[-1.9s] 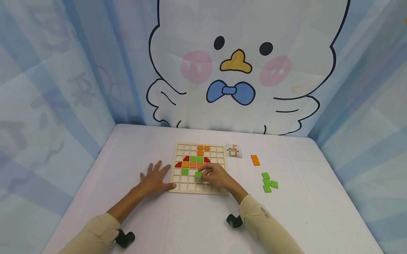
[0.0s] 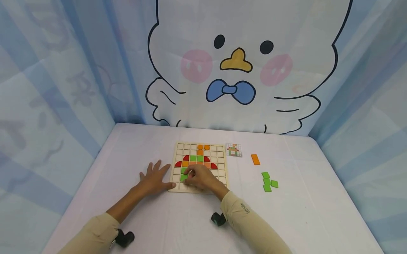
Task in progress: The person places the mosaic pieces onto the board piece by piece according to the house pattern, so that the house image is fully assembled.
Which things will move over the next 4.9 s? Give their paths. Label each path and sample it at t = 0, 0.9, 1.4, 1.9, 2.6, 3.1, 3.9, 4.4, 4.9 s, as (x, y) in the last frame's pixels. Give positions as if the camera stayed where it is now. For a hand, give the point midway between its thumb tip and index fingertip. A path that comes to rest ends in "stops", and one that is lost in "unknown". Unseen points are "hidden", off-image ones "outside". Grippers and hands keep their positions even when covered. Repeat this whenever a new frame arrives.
green square tile: (274, 183) (274, 183) (274, 184) (275, 184) (276, 184) (273, 187) (263, 179) (242, 176) (222, 177)
right hand: (185, 179) (227, 169) (261, 180) (274, 183) (275, 184) (270, 186) (260, 179) (242, 176) (222, 178)

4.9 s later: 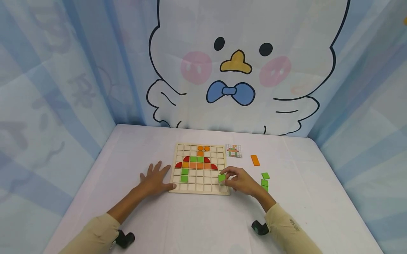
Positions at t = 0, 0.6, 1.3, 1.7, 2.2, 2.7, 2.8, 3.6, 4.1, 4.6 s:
green square tile: (222, 178) (200, 181) (188, 184) (184, 186) stops
right hand: (222, 178) (202, 181) (190, 184) (186, 186) (187, 186) (187, 186) (187, 186) (236, 159) (257, 161) (257, 164)

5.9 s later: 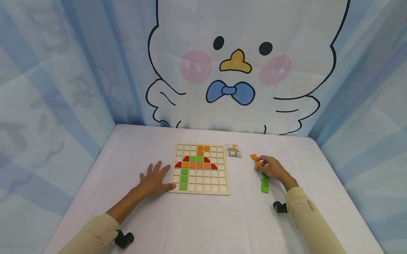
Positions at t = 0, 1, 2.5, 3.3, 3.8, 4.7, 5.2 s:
orange square tile: (258, 164) (238, 169) (195, 183) (192, 186) stops
right hand: (256, 164) (235, 169) (195, 184) (192, 186) (194, 185) (248, 155) (255, 156)

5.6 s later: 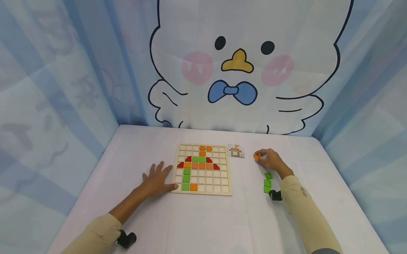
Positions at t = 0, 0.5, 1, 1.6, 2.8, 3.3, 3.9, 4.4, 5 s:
orange square tile: (257, 157) (258, 158) (260, 161) (252, 163) (216, 181) (204, 185) (201, 187) stops
right hand: (256, 157) (257, 158) (255, 161) (249, 163) (215, 181) (205, 185) (202, 188) (204, 186) (242, 173)

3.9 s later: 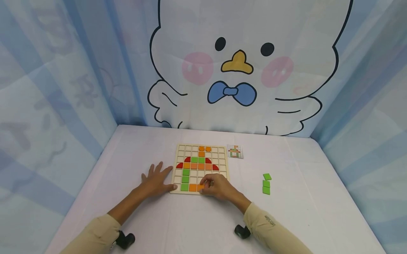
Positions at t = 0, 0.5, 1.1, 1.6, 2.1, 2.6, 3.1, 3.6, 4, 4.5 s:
green square tile: (267, 176) (267, 176) (267, 176) (267, 176) (267, 175) (267, 174) (268, 174) (269, 174) (267, 172) (253, 172)
right hand: (202, 188) (203, 186) (241, 174) (270, 172) (268, 175) (268, 175) (269, 175) (268, 173) (265, 171) (251, 171)

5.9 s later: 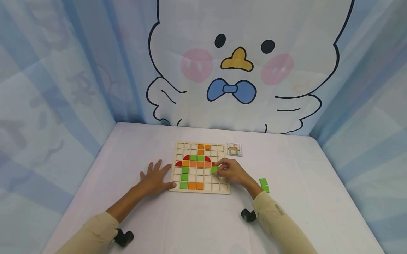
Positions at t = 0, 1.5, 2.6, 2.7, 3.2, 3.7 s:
right hand: (217, 169) (210, 172) (246, 176) (252, 179) (265, 190) (268, 189)

